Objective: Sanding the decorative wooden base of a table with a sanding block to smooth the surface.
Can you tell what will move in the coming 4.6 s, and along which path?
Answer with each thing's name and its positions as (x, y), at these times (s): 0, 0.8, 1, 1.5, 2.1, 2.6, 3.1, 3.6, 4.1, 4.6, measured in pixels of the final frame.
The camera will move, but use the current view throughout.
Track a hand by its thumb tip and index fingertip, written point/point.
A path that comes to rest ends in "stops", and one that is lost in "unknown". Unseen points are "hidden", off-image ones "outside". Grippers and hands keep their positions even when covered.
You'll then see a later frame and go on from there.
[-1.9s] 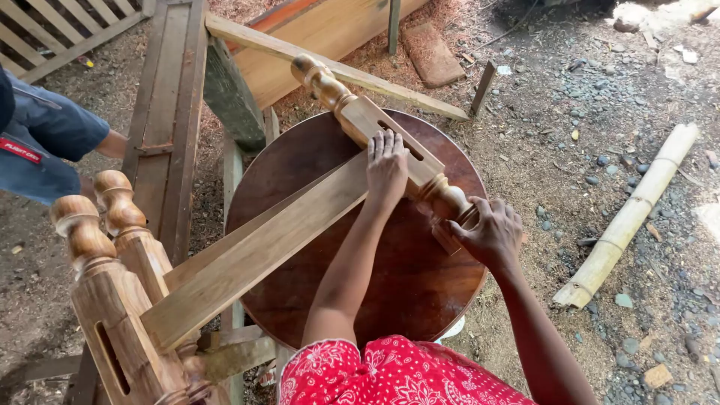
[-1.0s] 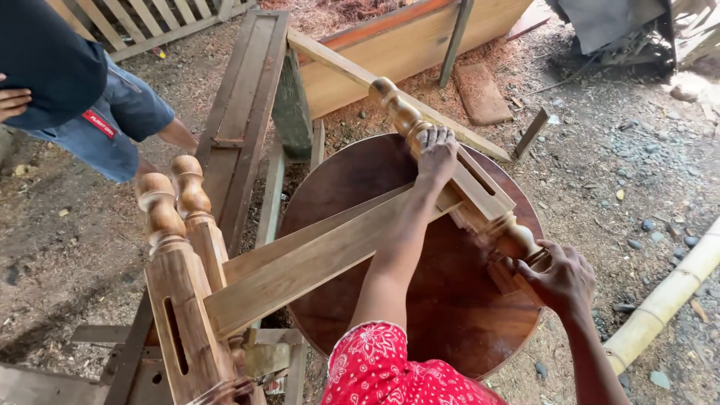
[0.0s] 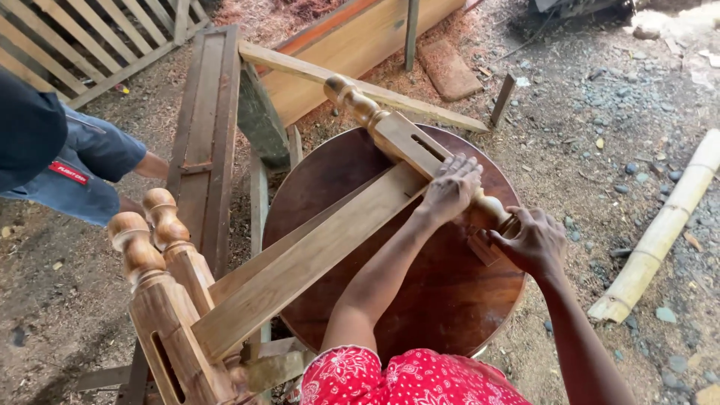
dark gray sanding block: hidden hidden hidden hidden hidden (380, 115) (378, 116) (395, 140) hidden hidden
left hand: (473, 176)/(479, 165) (475, 182)/(478, 172) (406, 129)/(410, 130) (397, 124)/(405, 116) (391, 118)/(394, 109) (396, 116)/(396, 109) (395, 120)/(393, 106) (423, 149)/(419, 135) (446, 160)/(450, 147) (460, 165)/(466, 154)

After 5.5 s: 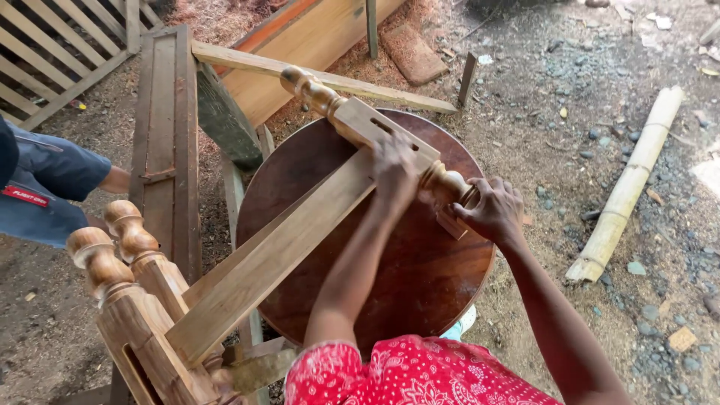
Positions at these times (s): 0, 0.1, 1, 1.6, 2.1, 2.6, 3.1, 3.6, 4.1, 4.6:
dark gray sanding block: hidden hidden (334, 110) (339, 106) (337, 149) (335, 202) (335, 201) hidden hidden hidden
left hand: (404, 154)/(401, 135) (412, 157)/(407, 140) (351, 107)/(341, 100) (361, 106)/(359, 98) (402, 181)/(403, 163) (363, 213)/(342, 187) (359, 211)/(346, 187) (463, 220)/(466, 196) (459, 222)/(459, 199) (485, 227)/(483, 208)
right hand: (452, 210)/(471, 182) (453, 210)/(472, 181) (452, 209)/(470, 183) (451, 207)/(471, 176) (427, 161)/(439, 138) (339, 137)/(346, 104) (433, 192)/(414, 159) (509, 195)/(506, 178) (451, 240)/(495, 202) (451, 224)/(488, 194)

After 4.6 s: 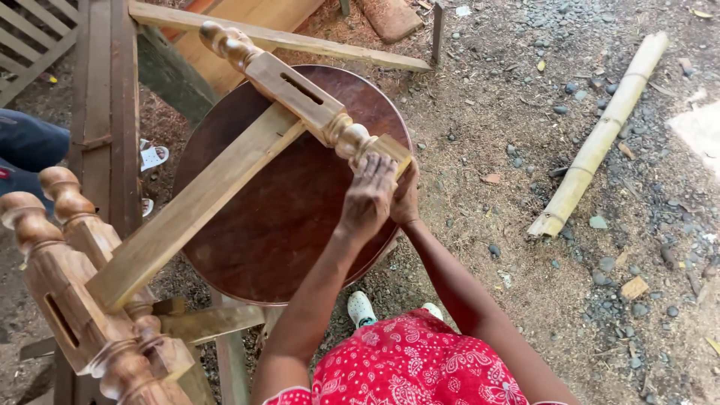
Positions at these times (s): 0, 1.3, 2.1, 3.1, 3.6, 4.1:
left hand: (391, 180)/(390, 162) (395, 160)/(392, 145) (386, 139)/(385, 120) (410, 162)/(417, 144) (409, 156)/(401, 138) (380, 148)/(381, 128)
right hand: (374, 181)/(409, 151) (375, 178)/(406, 147) (371, 185)/(407, 149) (386, 170)/(401, 144) (381, 176)/(397, 147) (370, 183)/(407, 146)

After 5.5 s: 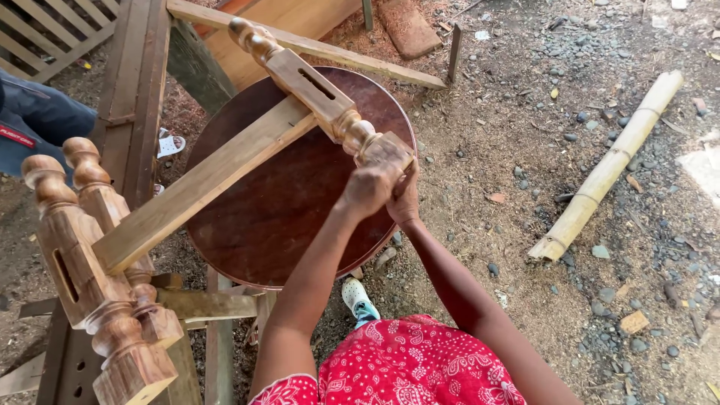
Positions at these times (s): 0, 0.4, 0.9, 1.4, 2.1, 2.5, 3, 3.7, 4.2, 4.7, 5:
dark gray sanding block: hidden hidden hidden hidden hidden hidden hidden (365, 158) (362, 200) (345, 182) (355, 183)
left hand: (393, 167)/(401, 153) (393, 181)/(397, 166) (381, 170)/(384, 154) (377, 148)/(381, 131) (413, 161)/(416, 150) (410, 163)/(412, 149) (384, 165)/(385, 153) (367, 158)/(369, 149) (348, 193)/(362, 192) (333, 175)/(348, 169) (343, 177)/(358, 174)
right hand: (408, 180)/(391, 167) (404, 171)/(407, 152) (382, 180)/(410, 154) (381, 178)/(409, 155) (368, 183)/(395, 153) (379, 179)/(411, 151) (380, 183)/(403, 155) (398, 191)/(439, 150) (384, 193)/(412, 150) (400, 183)/(427, 153) (400, 180)/(417, 149)

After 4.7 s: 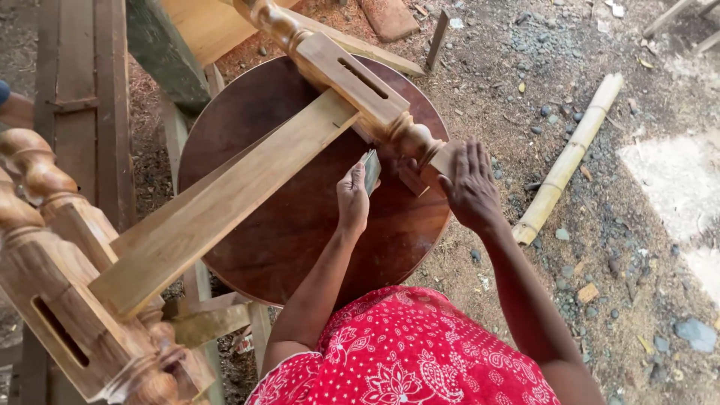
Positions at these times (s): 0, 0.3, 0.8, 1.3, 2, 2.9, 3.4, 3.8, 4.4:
dark gray sanding block: (370, 171) (376, 172) (373, 186) (264, 199) (244, 184) hidden hidden hidden hidden
left hand: (359, 164)/(369, 156) (364, 165)/(377, 161) (359, 177)/(372, 176) (233, 205)/(234, 184) (214, 188)/(222, 169) (451, 193)/(437, 171) (451, 187)/(438, 165) (451, 190)/(438, 167) (441, 178)/(428, 157)
right hand: (439, 174)/(465, 142) (434, 170)/(454, 137) (414, 154)/(430, 124) (421, 161)/(438, 130) (433, 157)/(446, 140) (429, 133)/(436, 142) (433, 130)/(436, 141) (429, 129)/(434, 141) (428, 126)/(435, 143)

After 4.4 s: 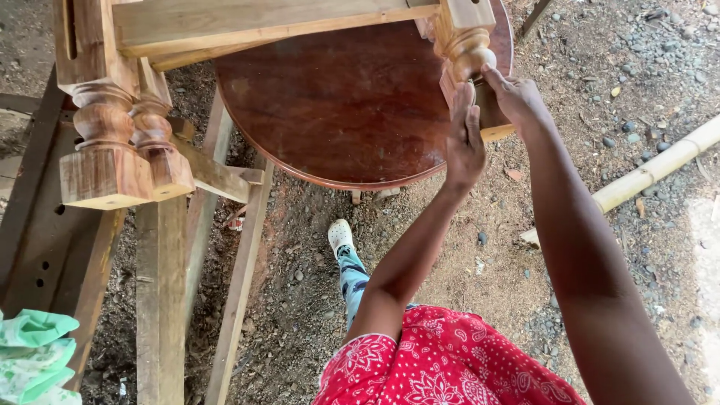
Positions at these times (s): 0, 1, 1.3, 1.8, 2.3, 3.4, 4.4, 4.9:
left hand: (474, 116)/(472, 89) (474, 131)/(473, 105) (474, 103)/(470, 77) (474, 113)/(472, 85) (473, 127)/(470, 100) (462, 138)/(457, 116) (454, 117)/(453, 100) (452, 122)/(451, 103)

